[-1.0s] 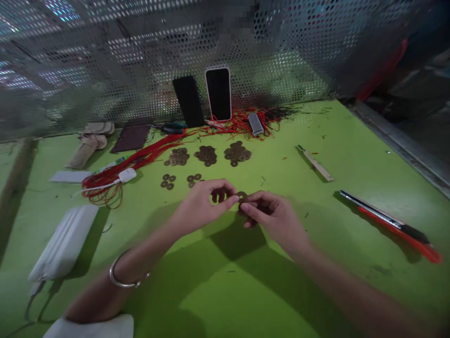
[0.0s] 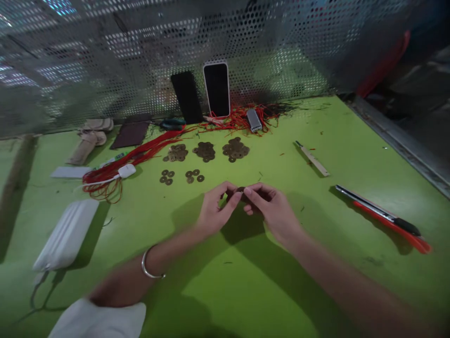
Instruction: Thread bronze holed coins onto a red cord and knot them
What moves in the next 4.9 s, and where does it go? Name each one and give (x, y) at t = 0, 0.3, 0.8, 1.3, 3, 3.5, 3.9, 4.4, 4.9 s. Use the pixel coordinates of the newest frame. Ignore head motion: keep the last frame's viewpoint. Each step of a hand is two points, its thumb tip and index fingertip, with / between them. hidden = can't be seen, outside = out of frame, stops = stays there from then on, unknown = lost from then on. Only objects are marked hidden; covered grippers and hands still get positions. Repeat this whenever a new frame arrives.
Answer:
small stack of bronze coins: (244, 192) (242, 191) (245, 191) (246, 190) hidden hidden hidden (240, 214) (238, 211)
bronze holed coin: (240, 190) (238, 189) (238, 191) (238, 192) hidden (189, 185) (195, 182) stops
left hand: (242, 196)/(241, 198) (239, 193)/(238, 194) (243, 198)/(238, 187) (242, 198)/(240, 186) (181, 204)/(194, 189) (190, 208)/(195, 189) (190, 206)/(197, 194) (232, 224)/(228, 210) (229, 221)/(226, 207)

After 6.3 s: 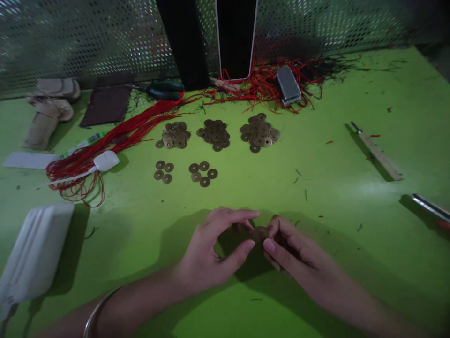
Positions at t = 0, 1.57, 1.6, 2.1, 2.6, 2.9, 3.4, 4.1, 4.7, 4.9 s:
small stack of bronze coins: (266, 238) (293, 207) (294, 207) (295, 214) (292, 210) (284, 206) (278, 217) (280, 209) stops
bronze holed coin: (259, 235) hidden hidden (276, 213) hidden hidden hidden hidden hidden hidden
right hand: (269, 243)/(265, 259) (294, 201)/(281, 210) (295, 201)/(280, 211) (290, 212)/(279, 224) (291, 207)/(277, 207) (282, 207)/(272, 192) (276, 218)/(264, 198) (283, 212)/(282, 217) stops

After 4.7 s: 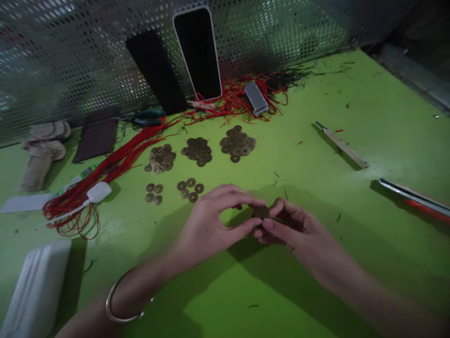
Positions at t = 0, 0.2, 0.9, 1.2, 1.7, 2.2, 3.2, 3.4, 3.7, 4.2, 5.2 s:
small stack of bronze coins: (262, 214) (260, 216) (266, 206) (263, 207) (265, 211) (271, 206) (276, 210) (275, 209) (272, 212) (268, 208) (264, 197)
bronze holed coin: hidden hidden hidden hidden hidden (264, 203) (266, 211) (265, 210) (180, 198) (150, 208) (156, 206)
left hand: (257, 223)/(262, 204) (254, 216)/(256, 205) (255, 189)/(255, 184) (258, 205)/(257, 211) (260, 206)/(265, 206) (266, 212)/(264, 194) (266, 223)/(268, 222) (267, 221)/(269, 219) (180, 205)/(178, 197) (148, 217)/(146, 210) (159, 222)/(162, 216)
right hand: (263, 220)/(268, 223) (263, 219)/(267, 221) (271, 210)/(273, 213) (271, 210)/(271, 212) (270, 213)/(270, 214) (275, 208)/(277, 208) (277, 205)/(280, 214) (276, 206)/(277, 215) (276, 206)/(277, 214) (275, 210)/(277, 209) (269, 199)/(271, 193)

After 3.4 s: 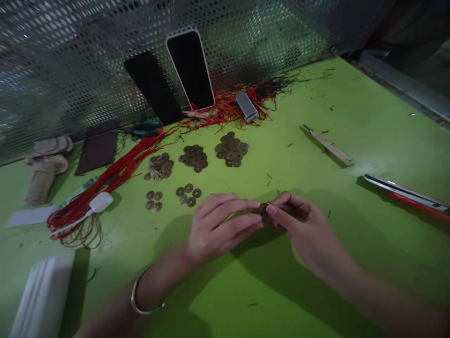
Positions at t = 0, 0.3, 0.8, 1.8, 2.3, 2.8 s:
small stack of bronze coins: (267, 209) (264, 211) (261, 208) (258, 198) hidden hidden
bronze holed coin: (259, 210) (179, 203) (151, 216) (157, 213) (157, 213) hidden
left hand: (260, 220)/(261, 218) (179, 210)/(176, 202) (149, 224)/(147, 217) (160, 228)/(162, 222) (137, 223)/(154, 216) (147, 222)/(159, 206)
right hand: (267, 206)/(270, 214) (267, 206)/(270, 214) (267, 210)/(269, 209) (262, 200)/(265, 195) (245, 164)/(249, 157) (252, 171)/(252, 164)

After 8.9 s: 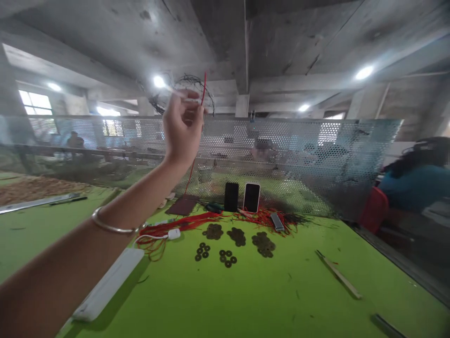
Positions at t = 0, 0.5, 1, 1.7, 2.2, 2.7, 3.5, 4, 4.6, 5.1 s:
single red cord: (199, 127) (228, 132) (273, 140) (271, 204) (272, 197) (291, 316) (252, 337) (248, 333) (248, 327) (248, 327)

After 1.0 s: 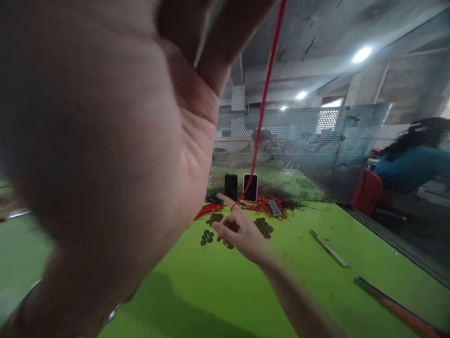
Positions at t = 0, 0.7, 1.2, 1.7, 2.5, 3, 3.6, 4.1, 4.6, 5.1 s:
single red cord: (259, 131) (264, 189) (268, 185) (284, 280) (253, 299) (250, 298) (250, 294) stops
left hand: (24, 132)/(142, 43) (190, 190)/(187, 189) (156, 191)/(152, 196) unknown
right hand: (214, 224)/(217, 201) (321, 172)/(305, 182) unknown

